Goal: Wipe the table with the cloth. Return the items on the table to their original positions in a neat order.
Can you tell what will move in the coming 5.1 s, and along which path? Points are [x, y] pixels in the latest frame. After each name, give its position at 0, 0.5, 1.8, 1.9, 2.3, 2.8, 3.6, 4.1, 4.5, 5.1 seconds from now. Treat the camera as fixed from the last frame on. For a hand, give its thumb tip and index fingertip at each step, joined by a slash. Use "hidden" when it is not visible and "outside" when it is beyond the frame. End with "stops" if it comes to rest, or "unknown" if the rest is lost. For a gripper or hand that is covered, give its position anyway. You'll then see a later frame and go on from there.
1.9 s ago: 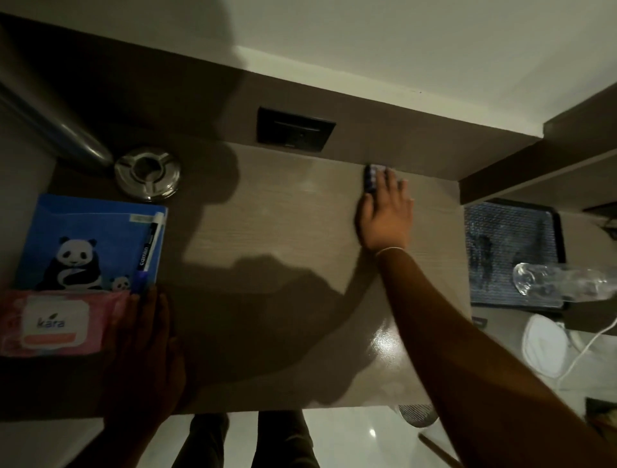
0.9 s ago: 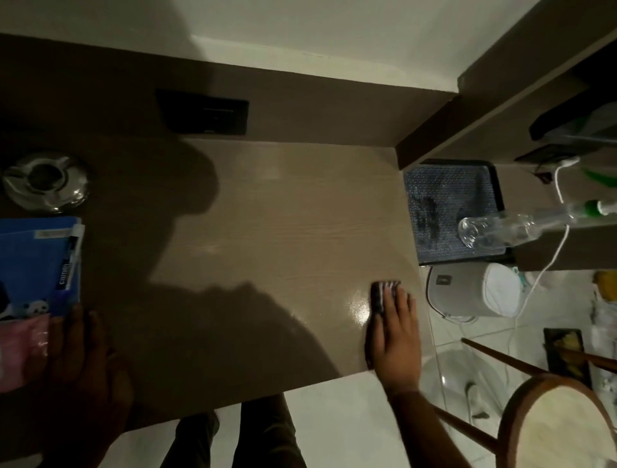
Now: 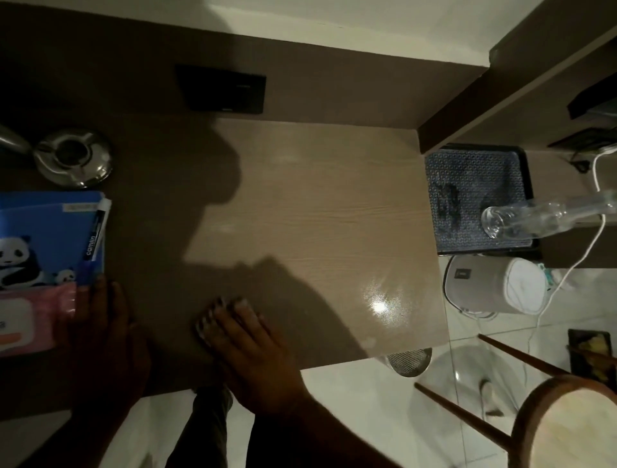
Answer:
checkered cloth: [218, 318] [321, 173] [307, 329] [314, 329] [399, 305] [441, 234] [452, 207] stops
left hand: [142, 329]/[114, 300] [127, 324]/[105, 288] [219, 394]/[201, 324] [252, 373]/[236, 311] [389, 356]/[355, 343] [379, 296]/[365, 260] [368, 233]/[352, 197] [309, 291]/[283, 243] [170, 321]/[119, 284] [15, 336]/outside
right hand: [220, 363]/[211, 325] [283, 201]/[298, 173] [322, 338]/[280, 334] [327, 355]/[297, 334] [442, 324]/[408, 304] [485, 236]/[465, 222] [427, 203]/[439, 171] [353, 246]/[350, 196] [280, 259]/[277, 207] [88, 278]/[62, 224]

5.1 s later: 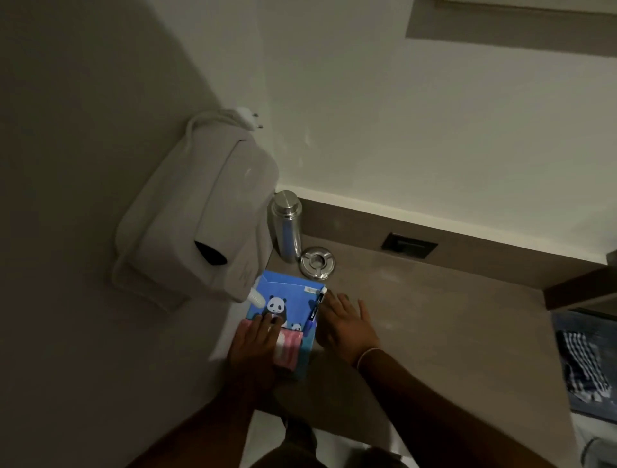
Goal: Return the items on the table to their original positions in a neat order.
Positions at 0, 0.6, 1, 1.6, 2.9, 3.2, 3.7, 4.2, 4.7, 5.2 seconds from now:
blue panda notebook: [286, 309] [286, 309] [286, 309] [286, 309] [296, 321] [302, 327] [357, 317] [408, 297] stops
pink wet wipes pack: [281, 346] [290, 340] [401, 369] [425, 396] [426, 389] stops
blue and white marker: [316, 307] [321, 304] [453, 297] [470, 312] stops
round steel ashtray: [317, 262] [317, 262] [317, 262] [317, 262] [317, 262] [317, 262] [317, 262] [317, 262] [317, 262] [347, 290]
left hand: [293, 352]/[274, 330] [295, 359]/[279, 336] [395, 383]/[395, 346] [417, 417]/[419, 369] [283, 321]/[257, 325] [287, 335]/[272, 332] [325, 332]/[322, 319] [380, 311]/[384, 299] [339, 286]/[321, 264] [368, 312]/[355, 297]
right hand: [323, 332]/[317, 299] [327, 310]/[325, 295] [456, 304]/[455, 311] [473, 314]/[475, 319] [324, 322]/[325, 323] [321, 330]/[326, 328] [376, 329]/[391, 320] [440, 323]/[437, 311] [448, 316]/[442, 312] [382, 298]/[382, 293]

